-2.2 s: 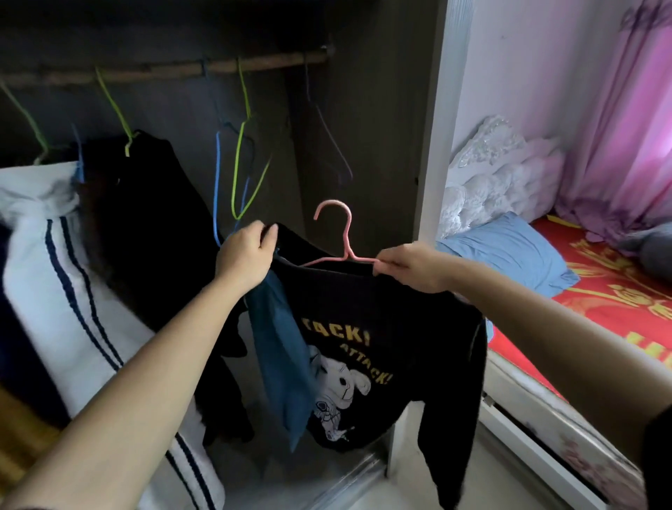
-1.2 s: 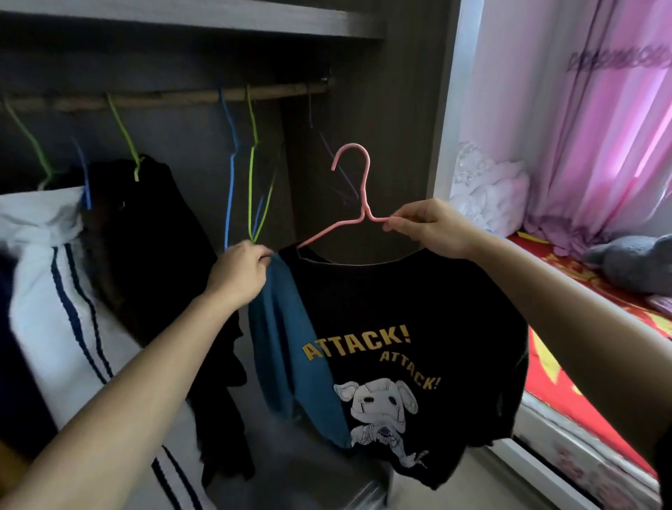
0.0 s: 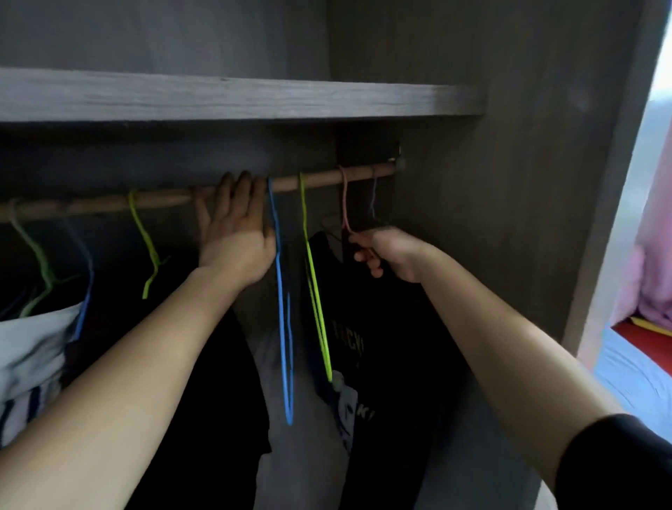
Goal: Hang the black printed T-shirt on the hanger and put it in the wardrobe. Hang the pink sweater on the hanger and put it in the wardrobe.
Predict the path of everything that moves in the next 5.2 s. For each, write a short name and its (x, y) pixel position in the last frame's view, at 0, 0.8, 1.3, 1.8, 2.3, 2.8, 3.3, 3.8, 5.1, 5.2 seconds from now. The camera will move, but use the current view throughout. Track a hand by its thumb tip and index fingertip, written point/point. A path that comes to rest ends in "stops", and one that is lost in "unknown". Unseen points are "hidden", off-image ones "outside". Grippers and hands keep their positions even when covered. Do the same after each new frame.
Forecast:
black printed shirt with teal sleeve: (373, 358) (377, 388) stops
left hand: (266, 231)/(257, 183) (306, 476)/(284, 420) outside unknown
right hand: (356, 239)/(352, 248) (470, 492)/(481, 437) outside unknown

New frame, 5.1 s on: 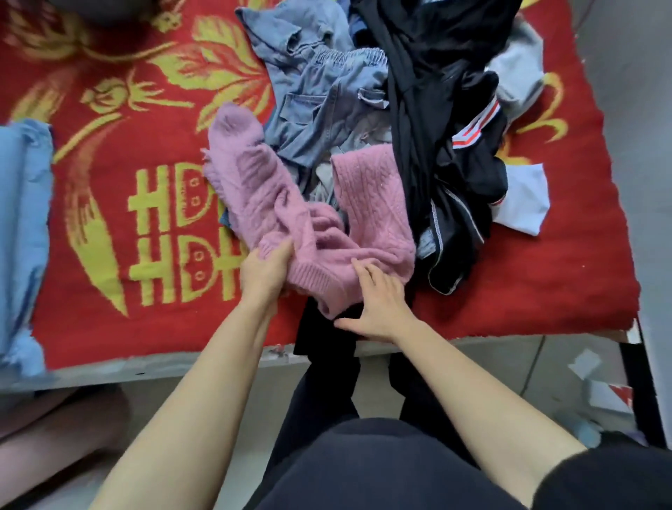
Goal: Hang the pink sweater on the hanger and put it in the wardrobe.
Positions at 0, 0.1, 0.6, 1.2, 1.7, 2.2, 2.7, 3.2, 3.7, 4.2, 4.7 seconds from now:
pink knit sweater: (310, 237) (313, 230) (275, 269) outside outside outside outside outside outside outside outside
left hand: (292, 240)/(291, 252) (294, 234)/(295, 237) (165, 378)/(152, 415) outside unknown
right hand: (335, 322)/(358, 259) (332, 330)/(356, 269) (342, 285)/(338, 257) outside unknown

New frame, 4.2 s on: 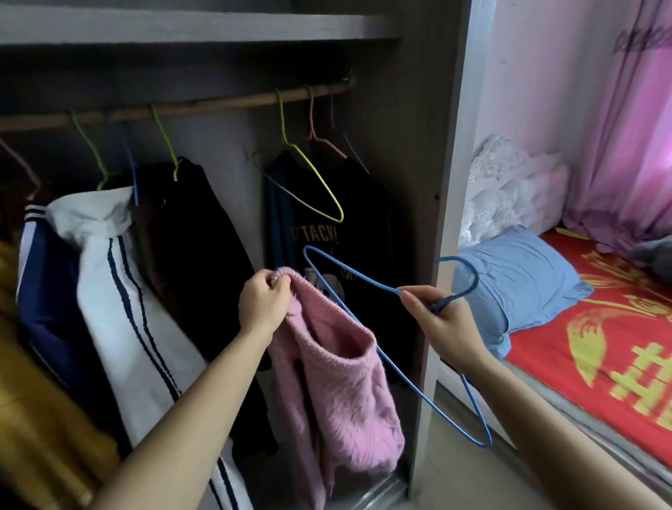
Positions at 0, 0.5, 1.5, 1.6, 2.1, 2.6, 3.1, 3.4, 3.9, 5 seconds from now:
pink knit sweater: (336, 389) (314, 380) (326, 369) (327, 376) (324, 375) (322, 379) (319, 351) (324, 323) (318, 342) (348, 345)
blue hanger: (404, 326) (382, 309) (351, 337) (366, 333) (378, 321) (370, 332) (362, 302) (367, 289) (356, 254) (320, 247)
left hand: (283, 277)/(282, 291) (265, 265)/(267, 271) (292, 272)/(299, 264) (298, 282)/(306, 275) (294, 298)/(290, 299) (309, 271)/(308, 280) (313, 250)/(310, 254) (326, 209)/(300, 253) (298, 202)/(294, 235) (270, 213)/(277, 247)
right hand: (404, 294)/(396, 292) (391, 274)/(380, 271) (332, 329)/(338, 339) (340, 303)/(339, 314) (372, 272)/(358, 279) (356, 294)/(346, 305) (347, 260)/(360, 274) (349, 240)/(363, 270) (359, 318)/(371, 275) (439, 293)/(436, 277)

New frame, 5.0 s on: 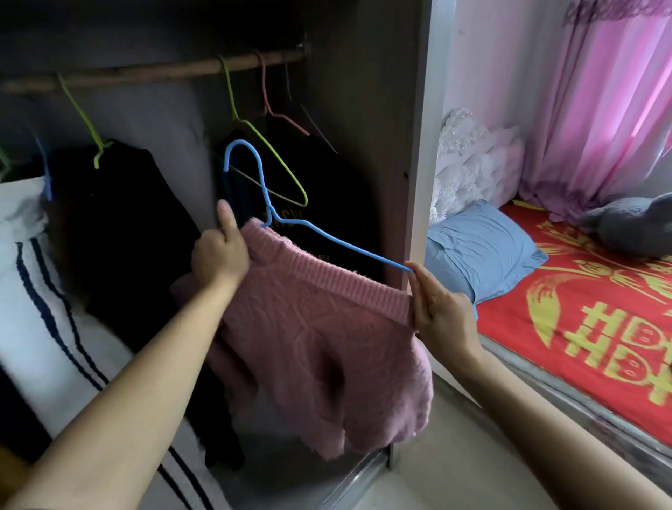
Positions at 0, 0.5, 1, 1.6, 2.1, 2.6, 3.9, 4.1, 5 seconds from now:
pink knit sweater: (320, 342) (338, 362) (328, 350) (363, 378) (345, 360) (326, 346) (216, 256) (204, 267) (233, 315)
blue hanger: (284, 237) (302, 245) (276, 252) (329, 259) (346, 239) (303, 221) (145, 111) (163, 138) hidden
left hand: (221, 203)/(235, 240) (287, 222)/(279, 244) (260, 229)/(246, 251) (352, 240)/(322, 265) (295, 224)/(281, 259) (237, 212)/(263, 243) (86, 111)/(63, 73) (83, 115)/(59, 69) (441, 348)/(437, 307)
right hand: (413, 279)/(409, 262) (405, 305)/(415, 269) (417, 319)/(412, 294) (368, 281)/(378, 265) (389, 246)/(401, 258) (343, 218)/(358, 232) (160, 125)/(162, 146) (167, 161)/(165, 176) (521, 382)/(547, 357)

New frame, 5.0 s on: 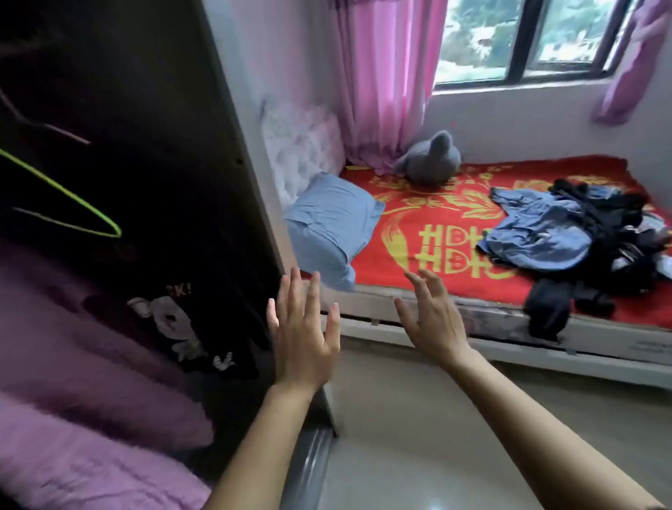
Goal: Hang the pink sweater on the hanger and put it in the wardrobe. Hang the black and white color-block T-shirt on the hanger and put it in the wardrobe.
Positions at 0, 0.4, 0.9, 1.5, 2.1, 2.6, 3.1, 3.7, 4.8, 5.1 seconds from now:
black and white color-block T-shirt: (635, 252) (635, 252) (635, 252) (635, 252) (635, 252) (628, 263) (638, 214) (621, 173) (585, 182) (526, 164)
left hand: (333, 306)/(316, 272) (562, 304)/(540, 271) (616, 247)/(600, 226) (618, 210)/(605, 198) (618, 237)/(591, 225) (567, 240)/(563, 246) (564, 207)/(558, 211) (601, 126)/(599, 133) (516, 204)/(479, 189) (490, 195)/(442, 181)
right hand: (400, 302)/(408, 275) (632, 339)/(648, 311) outside outside (647, 235)/(669, 228) (618, 264)/(627, 273) (646, 195)/(645, 202) outside/(670, 140) (551, 137)/(552, 141) (515, 103)/(508, 108)

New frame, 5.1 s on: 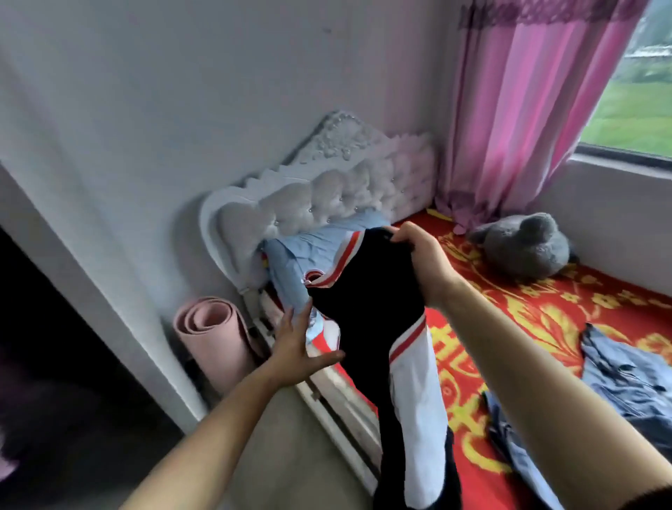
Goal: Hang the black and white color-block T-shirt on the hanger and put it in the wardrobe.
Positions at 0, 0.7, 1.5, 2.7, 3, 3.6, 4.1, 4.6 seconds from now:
black and white color-block T-shirt: (388, 347) (77, 359) outside outside outside outside outside outside
lime green hanger: hidden outside outside outside outside (48, 346) (53, 400) outside
left hand: (341, 355)/(309, 296) outside outside outside outside outside outside outside
right hand: (390, 240)/(380, 244) (85, 231)/(92, 244) outside outside outside (11, 331)/outside (1, 356)/outside outside

